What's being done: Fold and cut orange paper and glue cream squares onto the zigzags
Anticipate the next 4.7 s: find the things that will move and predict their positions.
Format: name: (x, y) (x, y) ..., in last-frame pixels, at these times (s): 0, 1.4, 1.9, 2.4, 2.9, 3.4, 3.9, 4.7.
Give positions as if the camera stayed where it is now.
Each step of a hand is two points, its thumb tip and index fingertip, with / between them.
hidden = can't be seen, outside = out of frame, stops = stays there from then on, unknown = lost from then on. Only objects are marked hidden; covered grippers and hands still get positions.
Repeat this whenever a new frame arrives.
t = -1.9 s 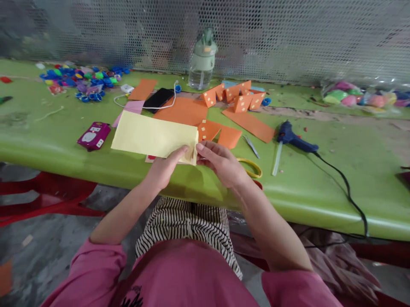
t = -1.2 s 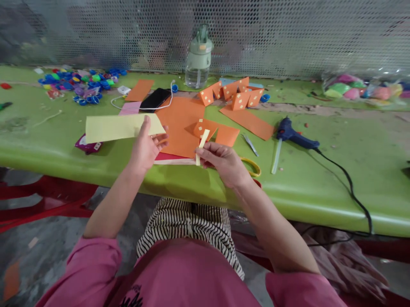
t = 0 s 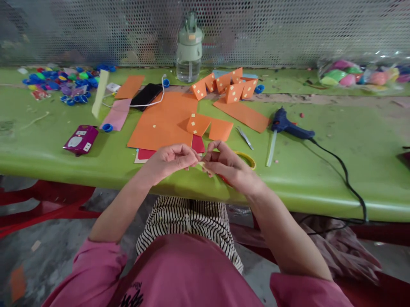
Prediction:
cream paper sheet: (100, 94) (100, 94) outside outside (106, 54) (111, 35) (113, 72) (102, 79)
narrow cream paper strip: (201, 159) (33, 116) (38, 114) (54, 92) (91, 41) (103, 24) (110, 66) (98, 74)
left hand: (198, 159)/(195, 162) (28, 112)/(40, 115) (41, 115)/(40, 116) (14, 103)/(20, 104) (90, 40)/(93, 51) (109, 23)/(111, 34) (111, 71)/(115, 72) (100, 75)/(104, 80)
right hand: (203, 164)/(209, 153) (167, 170)/(172, 170) unknown

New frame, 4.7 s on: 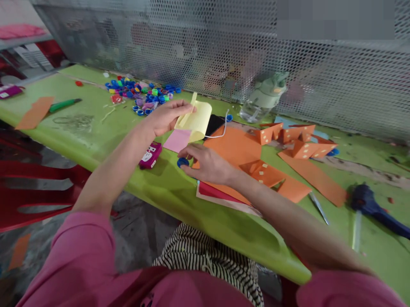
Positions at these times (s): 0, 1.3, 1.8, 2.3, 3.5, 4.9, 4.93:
cream paper sheet: (197, 119) (178, 145) stops
narrow cream paper strip: (188, 109) (274, 242) (289, 246) (298, 259) (276, 239) (273, 227) (269, 223)
blue bottle cap: (183, 162) (186, 150) stops
red and yellow handled scissors: (294, 236) (294, 236) (294, 236) (294, 236) (296, 250) (337, 258) (335, 258)
left hand: (189, 110)/(190, 115) (282, 245)/(271, 240) (296, 248)/(282, 247) (280, 250)/(269, 251) (280, 245)/(269, 244) (283, 244)/(269, 240) (282, 242)/(268, 239)
right hand: (183, 164)/(179, 159) (292, 238)/(282, 229) (297, 267)/(293, 271) (326, 272)/(316, 276) (318, 277)/(311, 262) (291, 262)/(298, 255) (291, 265)/(297, 256)

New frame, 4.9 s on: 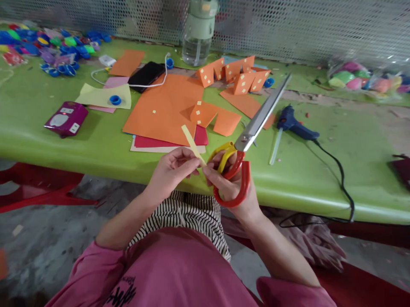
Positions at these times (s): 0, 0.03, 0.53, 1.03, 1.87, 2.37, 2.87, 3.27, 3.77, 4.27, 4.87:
narrow cream paper strip: (193, 146) (191, 144) (180, 131) (190, 167) (184, 130) (186, 131) (188, 133) (188, 133) (189, 134) (193, 135) (198, 142)
red and yellow handled scissors: (240, 152) (238, 153) (223, 184) (247, 159) (230, 179) (221, 190) (220, 189) (220, 189) (220, 189) (220, 191) (257, 152)
left hand: (201, 158)/(195, 161) (200, 157)/(193, 160) (192, 144)/(185, 151) (206, 175)/(209, 173) (192, 144)/(187, 150) (195, 146)/(184, 152) (197, 148)/(187, 151) (197, 148)/(186, 151) (197, 148)/(187, 152) (200, 151)/(190, 155) (208, 157)/(200, 162)
right hand: (202, 168)/(216, 164) (202, 170)/(216, 165) (207, 200)/(222, 185) (222, 171)/(219, 173) unknown

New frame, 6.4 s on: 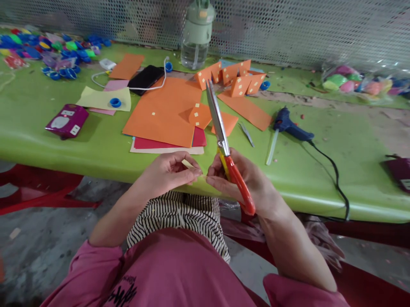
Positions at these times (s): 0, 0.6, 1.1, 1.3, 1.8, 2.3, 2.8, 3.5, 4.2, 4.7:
narrow cream paper strip: (191, 167) (200, 174) (186, 151) (197, 155) (200, 170) (194, 154) (189, 151) (191, 146) (197, 164) (199, 167)
red and yellow handled scissors: (227, 158) (239, 157) (240, 151) (241, 147) (233, 150) (233, 161) (233, 171) (219, 154) (231, 148) (229, 151)
left hand: (203, 172)/(197, 172) (202, 170)/(196, 172) (182, 145)/(178, 149) (195, 152)/(189, 154) (208, 168)/(199, 168) (194, 157)/(191, 155) (190, 153)/(188, 144) (195, 149)/(187, 140) (193, 165)/(186, 166) (198, 167)/(193, 169)
right hand: (202, 180)/(214, 172) (208, 174)/(220, 168) (213, 164)/(228, 158) (208, 157)/(223, 153) (204, 163)/(219, 157) unknown

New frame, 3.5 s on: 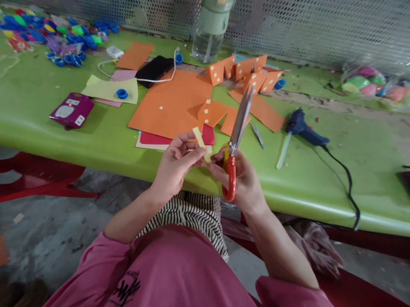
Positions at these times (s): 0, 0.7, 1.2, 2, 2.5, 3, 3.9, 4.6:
narrow cream paper strip: (202, 145) (207, 165) (210, 168) (195, 144) (193, 146) (197, 158) (213, 160) (205, 140)
red and yellow handled scissors: (232, 156) (246, 150) (244, 153) (225, 171) (223, 172) (227, 184) (246, 186) (242, 159)
left hand: (206, 149)/(197, 138) (203, 166)/(195, 165) (208, 168)/(202, 170) (192, 146)/(187, 149) (192, 149)/(189, 152) (197, 162)/(194, 166) (213, 162)/(209, 167) (207, 142)/(204, 152)
right hand: (207, 164)/(220, 159) (215, 160)/(228, 157) (215, 162)/(229, 159) (207, 177)/(231, 176) (205, 179)/(229, 178) (208, 190)/(233, 190) (228, 187)/(252, 194) (226, 162)/(246, 169)

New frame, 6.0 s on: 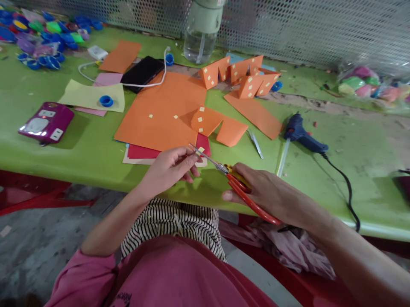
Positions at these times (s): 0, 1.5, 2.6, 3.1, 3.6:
narrow cream paper strip: (199, 153) (192, 153) (193, 153) (162, 129) hidden
red and yellow handled scissors: (233, 177) (228, 177) (229, 177) (246, 168) hidden
left hand: (200, 156)/(200, 162) (194, 155)/(193, 131) (193, 157)/(198, 140) (163, 131)/(167, 122) (128, 108)/(135, 106)
right hand: (218, 187)/(237, 184) (211, 189)/(235, 183) (211, 190)/(234, 183) (225, 176)/(248, 172) unknown

